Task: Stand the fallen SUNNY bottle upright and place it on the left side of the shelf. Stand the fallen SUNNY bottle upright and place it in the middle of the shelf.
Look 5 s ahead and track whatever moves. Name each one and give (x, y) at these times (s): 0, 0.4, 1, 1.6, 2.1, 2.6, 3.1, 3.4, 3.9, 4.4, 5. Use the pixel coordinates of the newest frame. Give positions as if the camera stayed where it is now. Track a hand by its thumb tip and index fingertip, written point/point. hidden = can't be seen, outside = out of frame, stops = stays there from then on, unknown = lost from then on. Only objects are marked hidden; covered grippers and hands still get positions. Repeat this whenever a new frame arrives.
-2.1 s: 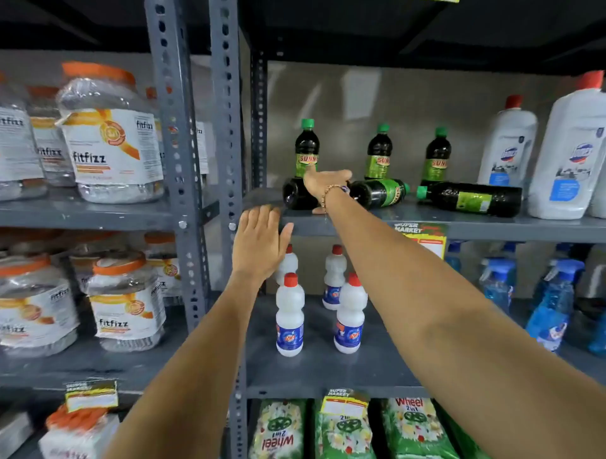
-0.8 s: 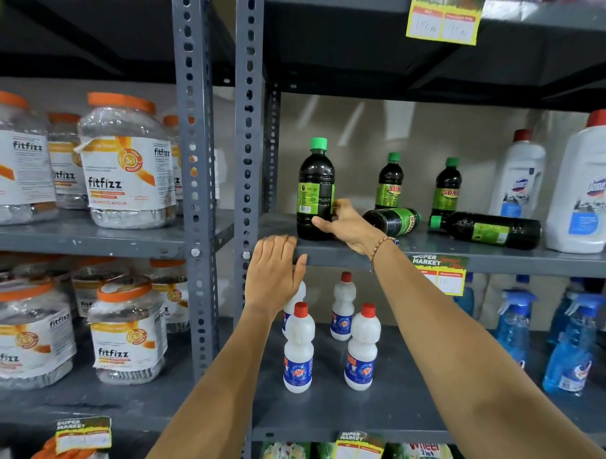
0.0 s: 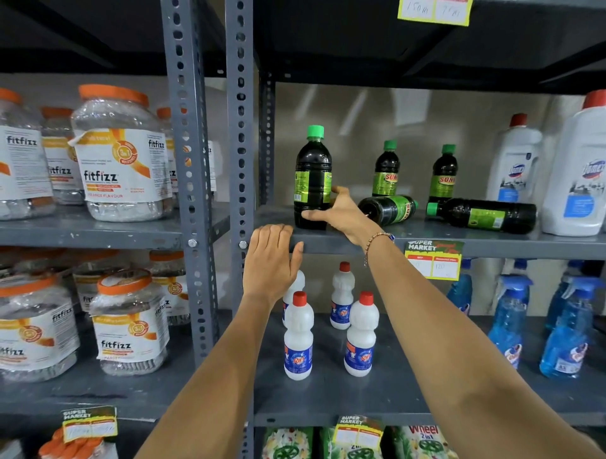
left hand: (297, 240)/(284, 232) (297, 240)/(285, 232) (297, 241)/(284, 233) (297, 241)/(284, 233) (298, 240)/(285, 232) (300, 230)/(288, 229) (314, 209)/(307, 199) (320, 210)/(309, 197) (323, 213)/(305, 198) (329, 201)/(325, 210) (377, 240)/(361, 236)
right hand: (305, 217)/(329, 192) (309, 218)/(329, 194) (308, 217)/(329, 195) (296, 217)/(324, 198) (288, 215)/(306, 205) (303, 219)/(306, 207) (320, 220)/(321, 205) (327, 220)/(326, 205) (330, 223)/(328, 207) (384, 194)/(381, 203) (375, 189)/(403, 197)

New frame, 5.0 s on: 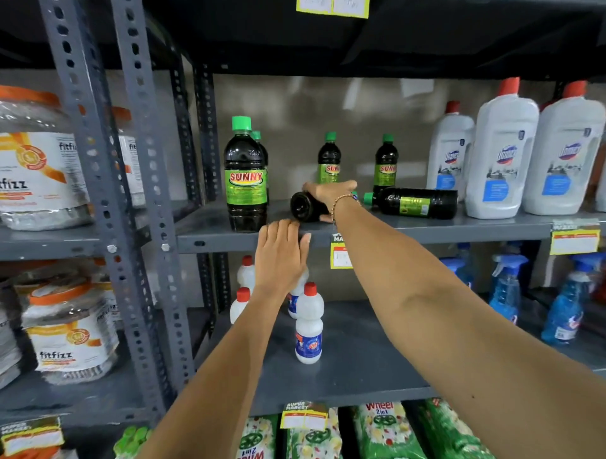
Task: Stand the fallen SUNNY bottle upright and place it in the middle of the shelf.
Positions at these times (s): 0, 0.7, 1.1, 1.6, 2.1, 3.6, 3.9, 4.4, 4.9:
dark SUNNY bottle with green cap: (312, 204) (354, 208) (343, 172) (336, 172) stops
left hand: (303, 233)/(291, 229) (304, 229)/(294, 229) (310, 221)/(297, 233) (310, 227)/(298, 235) (311, 227)/(298, 234) (310, 234)/(299, 229) (310, 234)/(299, 228) (311, 232)/(300, 231) (333, 207)/(319, 201)
right hand: (304, 182)/(335, 188) (330, 206)/(344, 194) (320, 183)/(338, 180) (320, 204)/(336, 183) (323, 209)/(335, 190) (320, 208)/(335, 188) (320, 211)/(334, 190) (317, 209)/(335, 188) (341, 205)/(340, 191)

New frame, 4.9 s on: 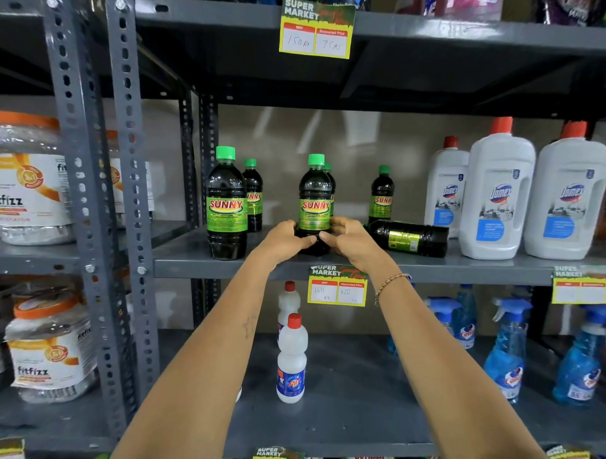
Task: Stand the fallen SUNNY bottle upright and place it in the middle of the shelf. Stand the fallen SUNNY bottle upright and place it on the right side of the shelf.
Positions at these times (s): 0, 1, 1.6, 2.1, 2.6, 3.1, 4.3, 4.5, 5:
dark SUNNY bottle with green cap: (315, 206) (327, 210) (331, 210) stops
left hand: (315, 241)/(304, 233) (325, 248)/(310, 232) (329, 247)/(313, 233) (370, 256)/(365, 265) (326, 238)/(313, 228) (327, 238)/(312, 227) (354, 238)/(354, 240) (404, 249)/(391, 249) (398, 265)/(379, 267)
right hand: (323, 238)/(325, 223) (334, 243)/(338, 226) (338, 243)/(340, 226) (383, 240)/(385, 237) (341, 244)/(344, 232) (340, 245)/(341, 236) (381, 228)/(379, 223) (401, 218)/(406, 213) (399, 242)/(416, 228)

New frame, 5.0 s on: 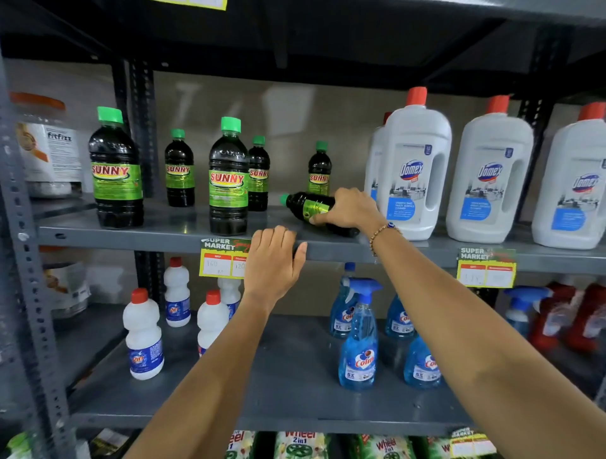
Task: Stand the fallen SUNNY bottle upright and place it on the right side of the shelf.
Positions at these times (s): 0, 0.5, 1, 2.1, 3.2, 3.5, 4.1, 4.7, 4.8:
dark SUNNY bottle with green cap: (321, 210) (324, 185) stops
left hand: (299, 241)/(285, 243) (297, 239)/(285, 241) (297, 240)/(286, 242) (298, 240)/(286, 241) (298, 240)/(286, 240) (299, 240)/(287, 239) (300, 227)/(289, 236) (326, 225)/(317, 212) (324, 225)/(312, 212)
right hand: (310, 218)/(335, 206) (315, 194)/(329, 198) (305, 220)/(328, 197) (306, 218)/(335, 196) (308, 222)/(336, 196) (307, 223)/(328, 203) (309, 224)/(321, 207) (332, 220)/(328, 208) (331, 221)/(326, 209)

